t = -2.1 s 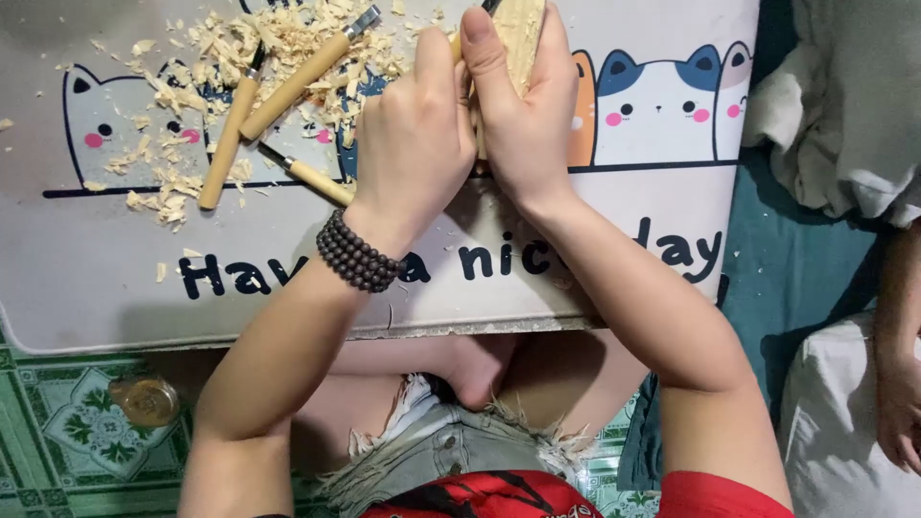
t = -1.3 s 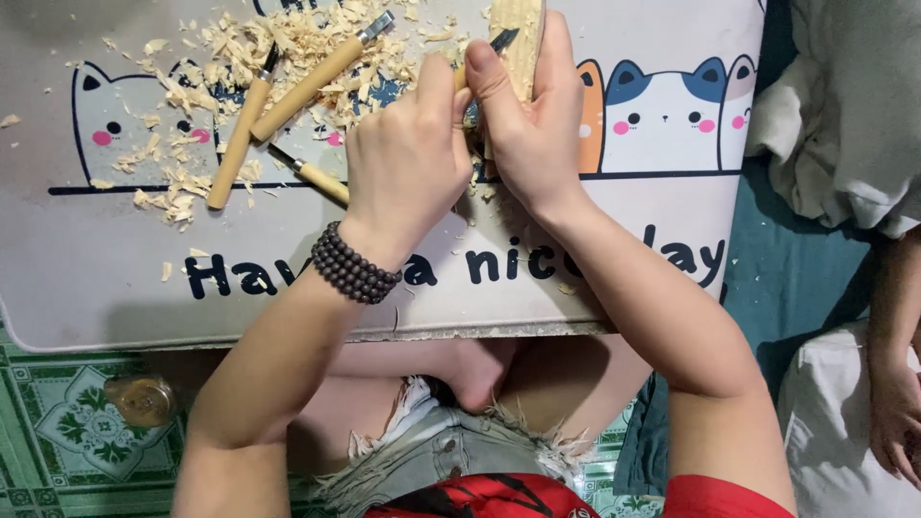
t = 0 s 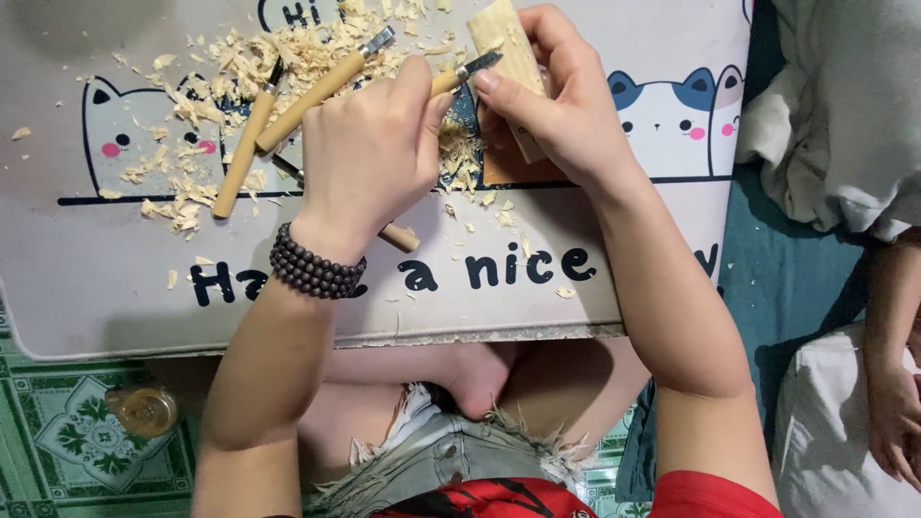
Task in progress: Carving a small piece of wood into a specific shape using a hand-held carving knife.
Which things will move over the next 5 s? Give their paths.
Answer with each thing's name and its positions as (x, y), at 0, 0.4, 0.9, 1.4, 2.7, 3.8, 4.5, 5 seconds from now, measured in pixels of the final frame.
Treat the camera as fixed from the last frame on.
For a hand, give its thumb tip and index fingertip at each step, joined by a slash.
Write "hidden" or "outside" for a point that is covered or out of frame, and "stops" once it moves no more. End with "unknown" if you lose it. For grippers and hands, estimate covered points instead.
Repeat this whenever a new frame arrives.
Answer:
small pale wood block: (509, 75) (512, 62) (512, 53) (508, 61) (538, 61) (537, 59) (535, 65) (530, 64)
wood-handled carving knife with slanted blade: (436, 86) (429, 88) (440, 73) (443, 77) (468, 83) (464, 65) (460, 76) (460, 61)
left hand: (431, 88)/(412, 88) (426, 88)/(407, 94) (439, 81)/(425, 84) (442, 89)/(433, 90) (458, 93)/(442, 102) (456, 81)/(441, 81) (444, 87)/(430, 91) (457, 76)/(440, 77)
right hand: (485, 84)/(488, 36) (488, 86)/(490, 29) (487, 64)/(499, 19) (492, 82)/(500, 1) (495, 57)/(512, 7) (498, 40)/(502, 42) (489, 52)/(505, 37) (493, 37)/(498, 46)

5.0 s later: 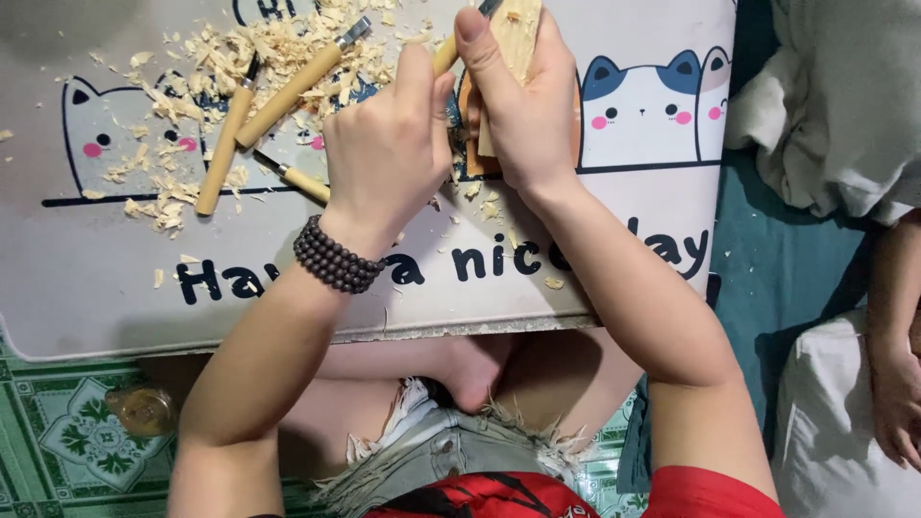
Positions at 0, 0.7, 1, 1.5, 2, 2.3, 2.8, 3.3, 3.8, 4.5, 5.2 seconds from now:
small pale wood block: (511, 58) (507, 63) (508, 60) (501, 58) (503, 60) (501, 59) (484, 57) (467, 49) (473, 73) (474, 86) (477, 84)
wood-handled carving knife with slanted blade: (442, 58) (437, 71) (442, 55) (429, 78) (437, 70) (434, 65) (393, 40) (351, 11) (346, 37) (325, 21) (343, 29)
left hand: (440, 73)/(422, 74) (424, 82)/(411, 87) (435, 72)/(418, 73) (418, 86)/(402, 101) (424, 83)/(411, 87) (428, 80)/(409, 87) (400, 50)/(412, 70) (376, 35)/outside (355, 25)/outside (333, 0)/outside (349, 5)/outside
right hand: (471, 32)/(479, 41) (460, 41)/(476, 35) (470, 27)/(475, 34) (454, 49)/(469, 31) (460, 35)/(470, 31) (460, 29)/(464, 34) (479, 32)/(460, 24) (481, 61)/outside (519, 62)/(461, 12) (549, 23)/(469, 31) (524, 70)/(462, 13)

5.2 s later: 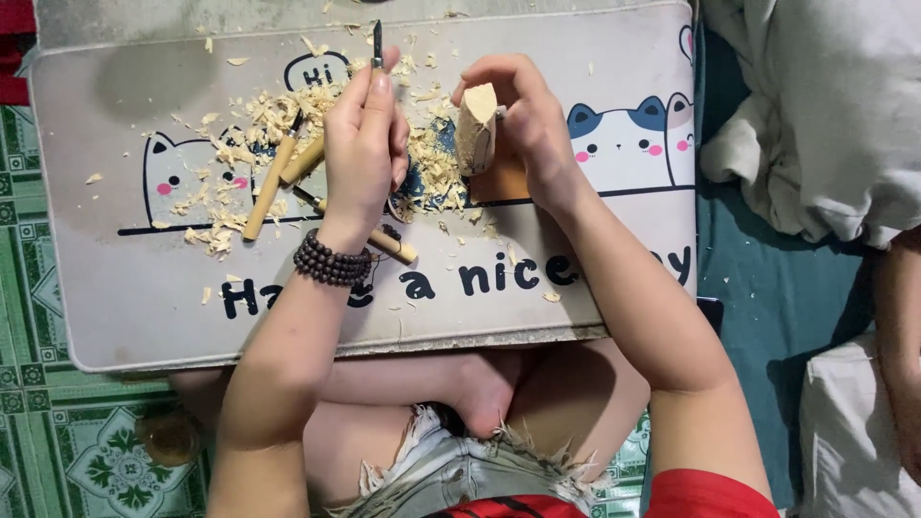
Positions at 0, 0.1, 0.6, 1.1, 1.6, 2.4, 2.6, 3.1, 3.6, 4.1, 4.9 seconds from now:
small pale wood block: (476, 127) (474, 126) (474, 93) (472, 92) (470, 92) (482, 98) (494, 94) (477, 121) (480, 144) (472, 145) (473, 178)
wood-handled carving knife with slanted blade: (378, 98) (379, 99) (386, 102) (395, 106) (409, 117) (413, 112) (400, 111) (413, 121) (380, 64) (372, 182) (372, 182)
wood-handled carving tool with fine pointed tip: (377, 237) (377, 237) (377, 237) (377, 237) (377, 237) (377, 237) (377, 237) (377, 237) (377, 237) (377, 237) (407, 149)
left hand: (383, 80)/(402, 49) (385, 79)/(416, 66) (391, 86)/(426, 86) (401, 93)/(432, 93) (420, 107)/(441, 107) (426, 106)/(425, 90) (410, 102)/(395, 85) (414, 131)/(414, 106) (382, 95)/(379, 83) (321, 204)/(319, 195) (440, 178)/(423, 149)
right hand: (510, 114)/(465, 80) (480, 139)/(457, 81) (481, 89)/(467, 53) (481, 85)/(464, 53) (476, 88)/(462, 54) (497, 79)/(471, 43) (474, 117)/(483, 78) (475, 140)/(476, 111) (501, 102)/(500, 92) (461, 151)/(474, 122) (481, 188)/(483, 169)

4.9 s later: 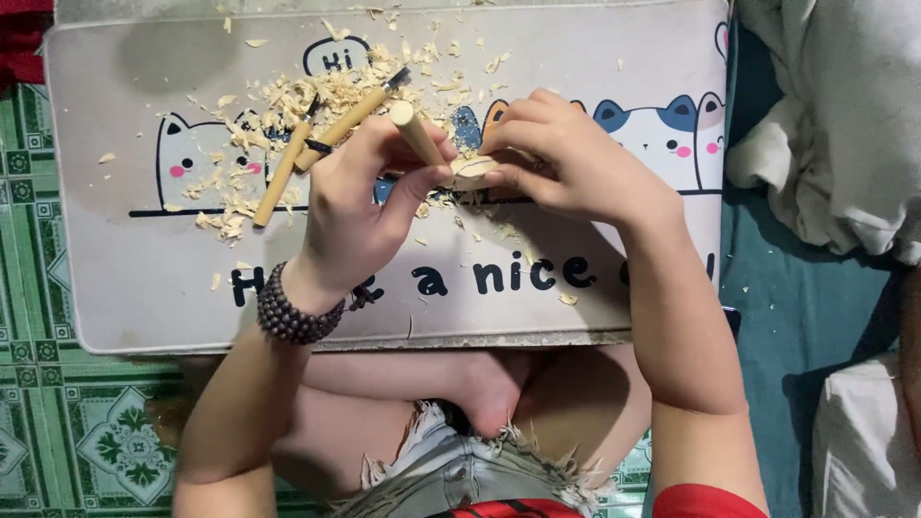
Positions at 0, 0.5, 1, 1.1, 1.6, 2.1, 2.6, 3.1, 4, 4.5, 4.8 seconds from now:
small pale wood block: (485, 170) (497, 169) (495, 167) (494, 165) (504, 163) (509, 151) (517, 152) (522, 160) hidden hidden hidden
wood-handled chisel with wide blade: (353, 119) (353, 119) (353, 119) (353, 119) (354, 54) (441, 148) (469, 109) (479, 152) (471, 148) (483, 144) (485, 142)
wood-handled carving tool with fine pointed tip: (417, 138) (398, 87) (362, 192) (331, 212) stops
left hand: (451, 170)/(434, 138) (435, 129)/(416, 92) (373, 211)/(354, 187) (346, 173)/(339, 161) (328, 76)/(320, 64) (481, 157)/(441, 126) (512, 125)/(473, 109) (512, 144)/(489, 135) (508, 136)/(486, 138) stops
right hand: (493, 180)/(496, 161) (509, 174)/(504, 153) (501, 173)/(493, 149) (500, 171)/(493, 145) (496, 176)/(495, 146) (478, 177)/(477, 154) (480, 181)/(479, 152) (486, 184)/(475, 152) (476, 175)/(474, 156) (479, 180)/(482, 164) (481, 183)/(482, 167)

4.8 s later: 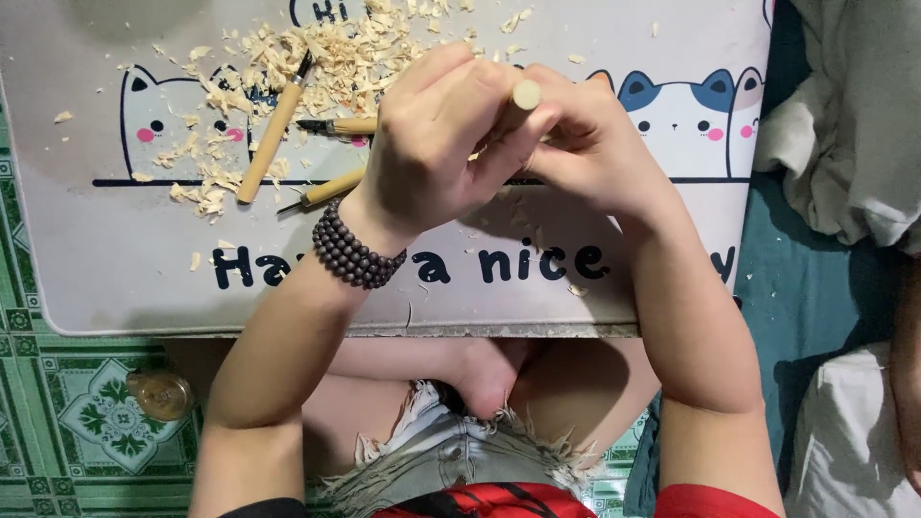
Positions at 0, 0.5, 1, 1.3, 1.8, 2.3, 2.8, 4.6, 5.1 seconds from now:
wood-handled chisel with wide blade: (518, 109) (519, 119) (509, 107) (500, 108) (500, 101) (496, 103) stops
wood-handled gouge with narrow dark blade: (273, 134) (291, 116) (458, 44) (592, 26) (624, 20) (582, 23) (584, 30) (526, 52) (538, 43)
left hand: (554, 104)/(531, 102) (287, 131)/(256, 129) (393, 5)/outside (500, 21)/outside outside outside (544, 33)/outside (502, 13)/outside (521, 14)/outside
right hand: (505, 155)/(508, 137) (498, 154)/(494, 141) (490, 152)/(502, 149) (486, 154)/(487, 135) (487, 150)/(489, 134) (484, 150)/(486, 134) (484, 156)/(486, 133) stops

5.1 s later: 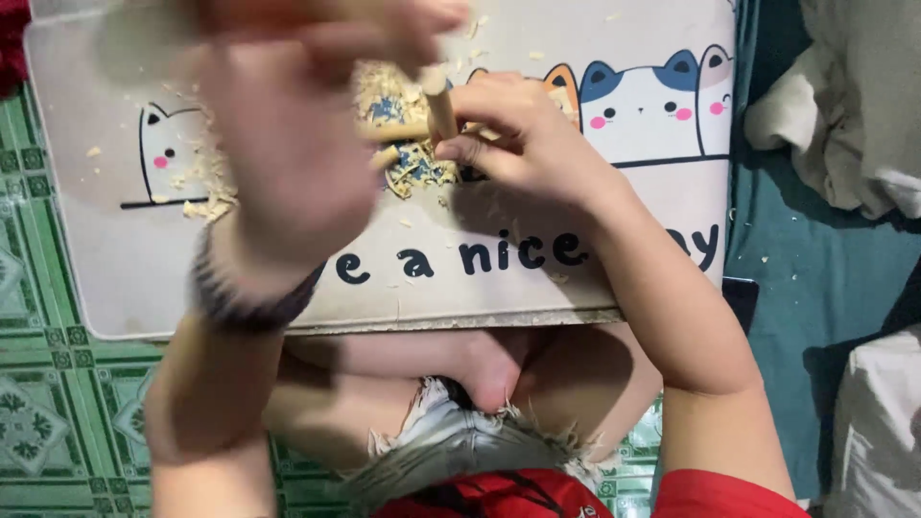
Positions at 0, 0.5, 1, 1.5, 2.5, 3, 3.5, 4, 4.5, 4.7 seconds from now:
small pale wood block: (482, 134) (479, 128) (470, 128) (435, 158) (533, 280) (455, 305) (462, 193) (469, 77) (479, 120) (473, 111)
wood-handled chisel with wide blade: (439, 109) (442, 106) (447, 106) (455, 121) (430, 339) (367, 375) outside outside (485, 35) (488, 17)
wood-handled gouge with narrow dark blade: (367, 36) (231, 30) (208, 172) stops
wood-handled carving tool with fine pointed tip: (383, 158) (383, 158) (383, 158) (383, 158) (383, 158) (383, 158) (373, 170) (364, 180) (357, 188) (346, 167)
left hand: (367, 16)/outside (240, 83)/(237, 49) (360, 179)/(346, 137) (444, 152)/(449, 129) (440, 306)/(436, 267) (389, 332)/(378, 312) outside (469, 85)/(489, 36) (361, 186)/(345, 172) (337, 183)/(326, 176)
right hand: (435, 157)/(434, 135) (429, 155)/(447, 149) (431, 153)/(429, 137) (445, 154)/(442, 143) (428, 332)/(412, 309) (352, 377)/(346, 353) outside (456, 53)/(451, 49) (446, 88)/(451, 88) (450, 75)/(451, 78)

